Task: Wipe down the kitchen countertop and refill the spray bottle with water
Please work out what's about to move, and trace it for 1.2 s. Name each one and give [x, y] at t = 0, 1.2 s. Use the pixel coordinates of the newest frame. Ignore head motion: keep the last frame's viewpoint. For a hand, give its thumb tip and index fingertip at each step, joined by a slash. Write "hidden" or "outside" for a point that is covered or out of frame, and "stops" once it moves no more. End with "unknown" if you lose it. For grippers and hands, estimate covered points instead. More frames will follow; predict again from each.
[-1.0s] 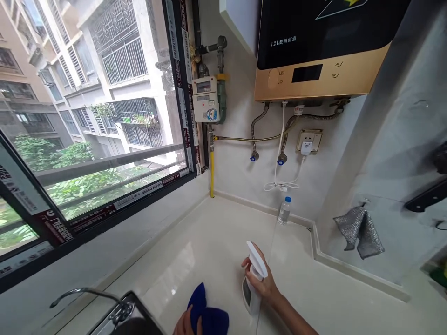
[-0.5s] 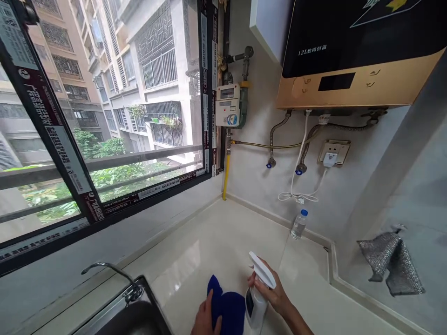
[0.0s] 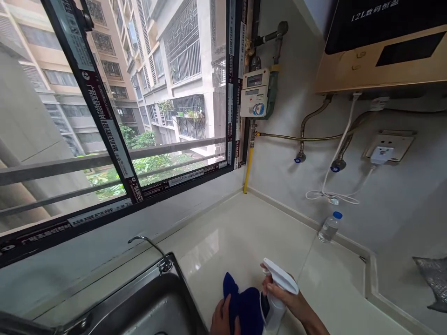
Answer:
blue cleaning cloth: [243, 307] [249, 329]
white trigger spray head with tube: [280, 277] [289, 284]
left hand: [231, 316]/[229, 297] [240, 332]/[233, 305]
right hand: [269, 285]/[260, 269] [271, 290]/[272, 275]

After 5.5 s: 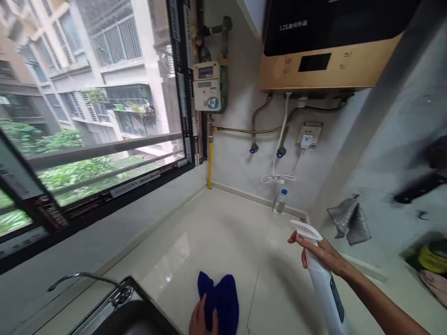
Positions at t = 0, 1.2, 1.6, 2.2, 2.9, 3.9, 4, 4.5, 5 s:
blue cleaning cloth: [220, 300] hidden hidden [197, 277] stops
white spray bottle body: [328, 298] outside [300, 301] [282, 293] [231, 296] outside outside outside [213, 334]
white trigger spray head with tube: [307, 234] [331, 268] [308, 261] [294, 251] [229, 254] [228, 280] [232, 276] [233, 283] [222, 282]
right hand: [295, 237]/[290, 241] [319, 272]/[308, 260] [294, 263]/[287, 249] [282, 250]/[277, 243] [248, 278]/[246, 255] [213, 304]/[209, 313] [215, 293]/[212, 306] [216, 303]/[221, 332] [226, 320]/[211, 302]

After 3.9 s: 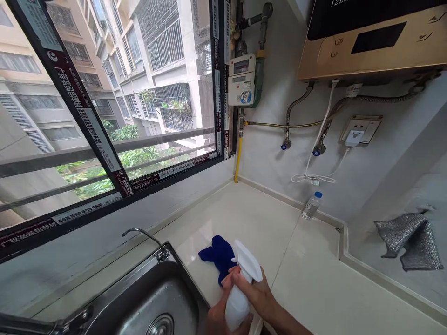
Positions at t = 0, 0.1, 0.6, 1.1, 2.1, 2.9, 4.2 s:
white spray bottle body: [237, 307] [238, 302] [242, 310] [230, 299] [233, 304] [231, 307] hidden
white trigger spray head with tube: [247, 261] [251, 259] [251, 265] [241, 260] [238, 263] [238, 263] [218, 277]
left hand: [246, 309]/[230, 275] [244, 304]/[231, 275] [247, 312]/[235, 280] [235, 311]/[230, 280] [239, 321]/[233, 292] [237, 316]/[230, 287] unknown
right hand: [233, 273]/[229, 281] [235, 265]/[231, 276] [235, 274]/[237, 297] [242, 288]/[230, 272] [249, 268]/[235, 273] [232, 286]/[229, 273] [202, 298]/[216, 321]

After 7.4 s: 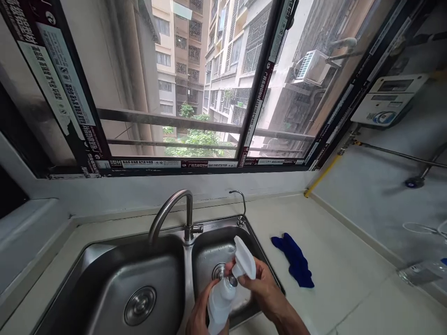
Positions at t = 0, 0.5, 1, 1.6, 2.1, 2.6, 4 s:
white spray bottle body: [220, 305] [204, 318] [181, 323] [185, 323] [187, 322] [185, 321] [158, 309]
white trigger spray head with tube: [244, 259] [242, 253] [230, 275] [275, 276] [305, 252] [340, 262] hidden
left hand: [217, 314]/[214, 283] [205, 324]/[199, 295] [188, 323]/[177, 301] [193, 324]/[181, 303] [196, 322]/[185, 301] [196, 318]/[185, 298] [174, 306]/[153, 293]
right hand: [239, 281]/[232, 266] [235, 275]/[229, 256] [217, 301]/[214, 278] [258, 296]/[257, 267] [298, 265]/[291, 248] [328, 270]/[324, 255] [288, 283]/[279, 271]

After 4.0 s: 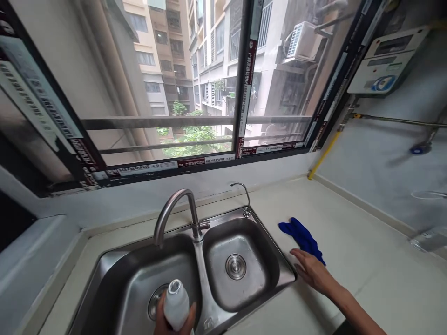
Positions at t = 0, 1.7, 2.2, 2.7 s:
white spray bottle body: [176, 305] [163, 276] stops
left hand: [190, 301]/[169, 291] [172, 278]/[155, 269] [173, 277]/[156, 269] [175, 282]/[157, 271]
right hand: [299, 265]/[289, 254] [206, 232]/[208, 234] [211, 226]/[211, 235] [210, 228]/[214, 236]

